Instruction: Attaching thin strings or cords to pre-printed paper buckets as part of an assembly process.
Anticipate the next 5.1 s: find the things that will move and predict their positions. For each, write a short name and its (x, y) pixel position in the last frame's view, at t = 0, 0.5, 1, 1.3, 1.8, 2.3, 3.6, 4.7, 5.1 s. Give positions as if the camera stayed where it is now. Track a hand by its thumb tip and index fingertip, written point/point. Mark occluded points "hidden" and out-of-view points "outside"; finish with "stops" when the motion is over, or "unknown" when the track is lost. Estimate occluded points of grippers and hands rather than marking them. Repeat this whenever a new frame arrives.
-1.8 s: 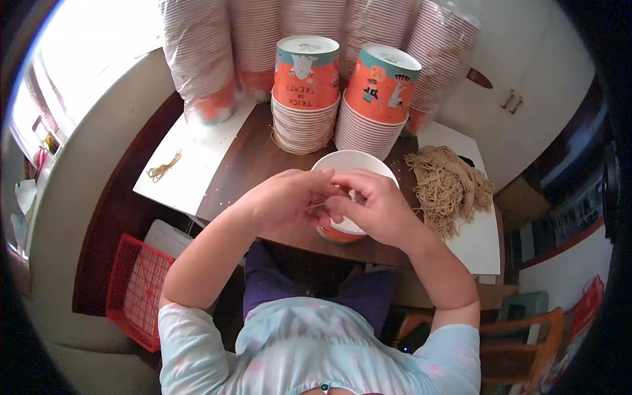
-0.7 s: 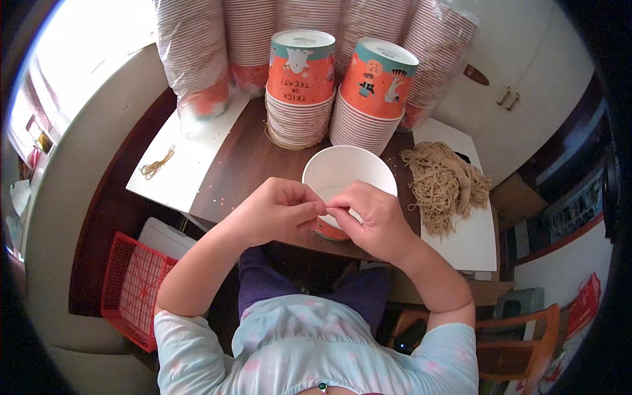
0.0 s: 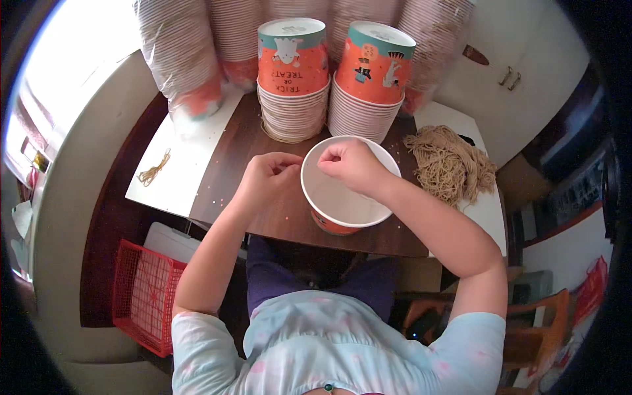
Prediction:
orange printed paper bucket: (349, 186) (350, 184) (353, 187) (339, 198) (336, 190) (332, 203) stops
thin tan string: (324, 163) (315, 167) (313, 180) (297, 211) (330, 222) (320, 201) (350, 202) (368, 200) (361, 182)
left hand: (296, 167)/(299, 161) (301, 169)/(307, 161) (301, 177)/(299, 179) (274, 199)/(279, 202) (295, 214)/(304, 204) (269, 217)/(270, 205) (328, 199)/(329, 193) (338, 193)/(343, 184) (310, 214)/(319, 221)
right hand: (321, 167)/(324, 170) (316, 166)/(319, 171) (316, 181)/(315, 175) (345, 248)/(344, 208) (356, 221)/(355, 214) (349, 195)/(351, 191) (336, 202)/(340, 195) (363, 190)/(366, 186) (375, 182)/(377, 181)

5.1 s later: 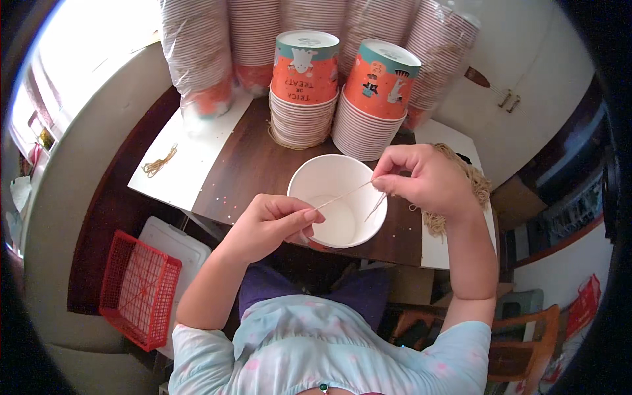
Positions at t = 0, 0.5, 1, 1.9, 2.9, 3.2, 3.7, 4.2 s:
thin tan string: (363, 185) (332, 210) (322, 198) (320, 204) (375, 197) (376, 197) (377, 195) (375, 190)
left hand: (314, 211)/(322, 220) (319, 212)/(322, 223) (315, 199)/(316, 213) (311, 204)/(311, 207) (276, 224)/(279, 215) (278, 224)/(281, 215) (280, 225)/(282, 215) (290, 220)/(286, 219)
right hand: (377, 186)/(378, 185) (329, 229)/(313, 196) (318, 213)/(305, 188) (327, 207)/(326, 200) (302, 213)/(300, 213) (300, 213)/(299, 214) (299, 213)/(297, 213) (303, 219)/(298, 210)

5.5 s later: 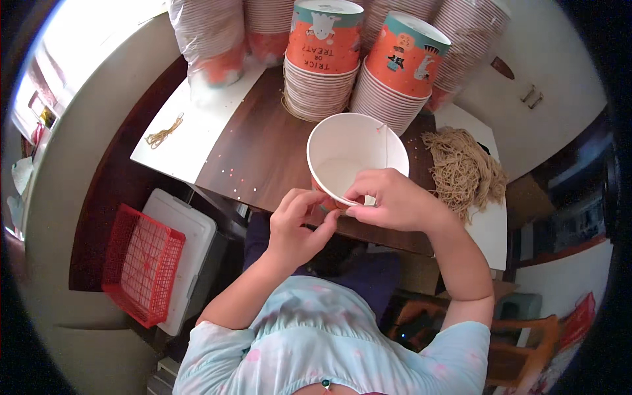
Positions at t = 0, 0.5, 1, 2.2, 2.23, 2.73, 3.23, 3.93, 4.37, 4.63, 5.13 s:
orange printed paper bucket: (355, 163) (356, 163) (350, 162) (365, 157) (365, 157) (356, 160) (382, 187) (390, 192) (393, 183) (367, 158) (335, 154)
thin tan string: (385, 153) (388, 154) (383, 152) (339, 189) (337, 191) (352, 186) (346, 190) (350, 194) (354, 219) (356, 201) (334, 203)
left hand: (331, 212)/(323, 198) (298, 196)/(297, 194) (321, 208)/(304, 182) (325, 206)/(322, 202) (322, 211)/(320, 209) (312, 184)/(318, 195) (349, 194)/(352, 187) (343, 204)/(340, 200) (347, 218)/(343, 211) (345, 201)/(347, 203) (323, 204)/(324, 203)
right hand: (355, 212)/(351, 201) (356, 208)/(348, 200) (352, 208)/(346, 199) (361, 199)/(368, 188) (361, 200)/(369, 188) (363, 206)/(376, 183) (358, 190)/(359, 184) (358, 203)/(363, 195) (358, 233)/(365, 230) (370, 212)/(373, 208) (349, 205)/(337, 205)

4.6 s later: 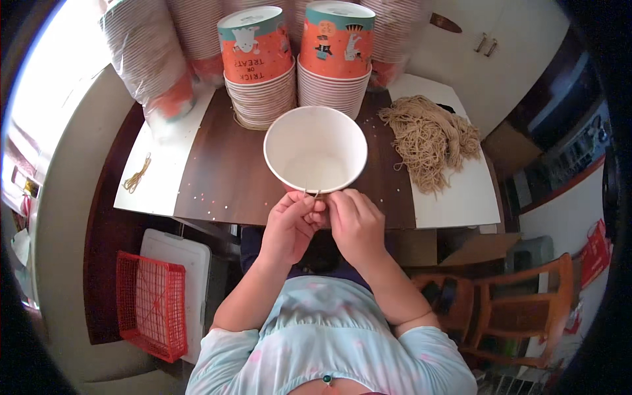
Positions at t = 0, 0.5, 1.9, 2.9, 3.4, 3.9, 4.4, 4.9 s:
orange printed paper bucket: (315, 151) (283, 155) (305, 150) (307, 152) (302, 153) (297, 161) (297, 168) (298, 192)
thin tan string: (316, 195) (295, 202) (300, 192) (298, 157) (292, 153) (285, 154) (279, 170) (293, 165)
left hand: (306, 197)/(308, 198) (285, 205)/(287, 204) (288, 200)/(286, 200) (310, 199)/(320, 183) (304, 199)/(311, 187) (299, 197)/(299, 190) (288, 195)/(290, 192) (272, 149)/(274, 147)
right hand: (333, 201)/(334, 197) (311, 200)/(299, 202) (317, 197)/(304, 192) (339, 187)/(329, 190) (337, 185)/(331, 190) (306, 203)/(311, 187) (314, 196)/(315, 181) (324, 207)/(333, 204)

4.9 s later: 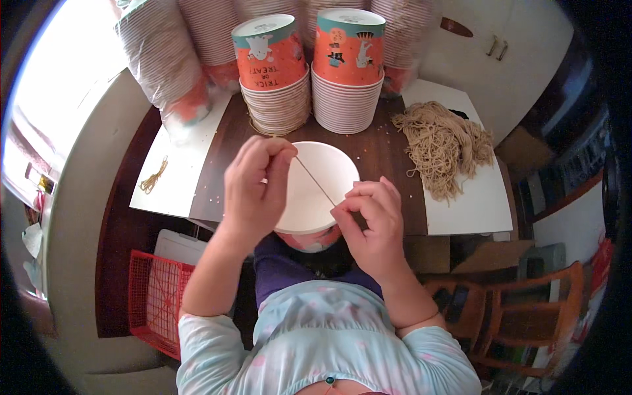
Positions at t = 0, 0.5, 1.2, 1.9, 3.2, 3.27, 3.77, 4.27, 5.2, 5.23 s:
orange printed paper bucket: (310, 196) (312, 177) (266, 132) (263, 41) (269, 49) (269, 49) (264, 50) (271, 43) (254, 10) (256, 11)
orange printed paper bucket: (349, 47) (349, 47) (349, 47) (349, 47) (351, 133) (344, 147) (344, 152) stops
thin tan string: (305, 169) (294, 207) (195, 152) (250, 109) (275, 129) (276, 130) (258, 125) (254, 109) (246, 76) (248, 78)
left hand: (285, 153)/(287, 152) (290, 203)/(292, 200) (250, 190)/(257, 161) (252, 111)/(256, 111) (304, 135)/(299, 123) (293, 140)/(289, 129) (265, 132)/(259, 122) (271, 119)/(258, 104) (243, 70)/(250, 75) (244, 71)/(251, 76)
right hand: (336, 211)/(344, 208) (355, 172)/(367, 159) (315, 157)/(348, 62) (263, 42)/(289, 11) (393, 133)/(402, 121) (376, 159)/(382, 147) (260, 42)/outside (252, 27)/(286, 1) (242, 1)/outside (244, 4)/outside

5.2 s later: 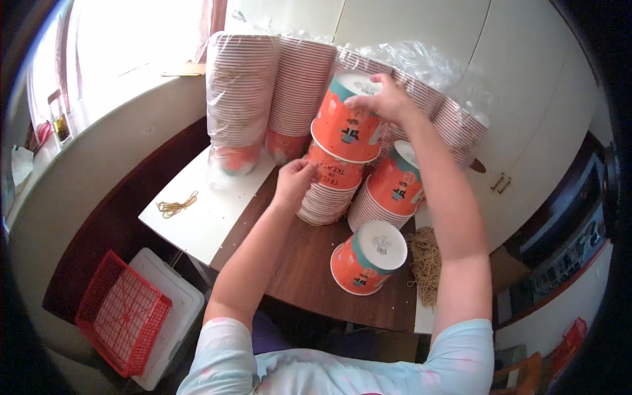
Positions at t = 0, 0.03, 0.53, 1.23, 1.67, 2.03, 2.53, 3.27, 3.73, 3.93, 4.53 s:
orange printed paper bucket: (352, 117) (351, 117) (340, 152) stops
orange printed paper bucket: (368, 257) (368, 257) (368, 257) (368, 254) (361, 261) (358, 265) (370, 272) stops
thin tan string: (314, 166) (314, 168) (307, 200) hidden hidden hidden hidden hidden hidden hidden hidden
thin tan string: hidden hidden hidden hidden hidden (404, 290) (431, 255) (444, 240) (449, 251) (438, 256) (419, 268)
left hand: (315, 160)/(316, 166) (315, 161)/(316, 167) (305, 193)/(306, 195) (318, 262)/(314, 244) (337, 251)/(337, 241) (324, 259)/(326, 234) (342, 251)/(341, 227) (385, 251)/(388, 237) (440, 267)/(439, 241) (431, 286)/(429, 269) (405, 281)/(402, 281)
right hand: (348, 104)/(378, 78) (346, 106)/(378, 81) (329, 150)/(358, 125) (401, 268)/(410, 261) (386, 292)/(375, 289) (396, 298)/(397, 291) (442, 243)/(442, 241) (454, 221)/(453, 222) (462, 226)/(456, 226) (446, 234)/(442, 237) (438, 255)/(432, 251)

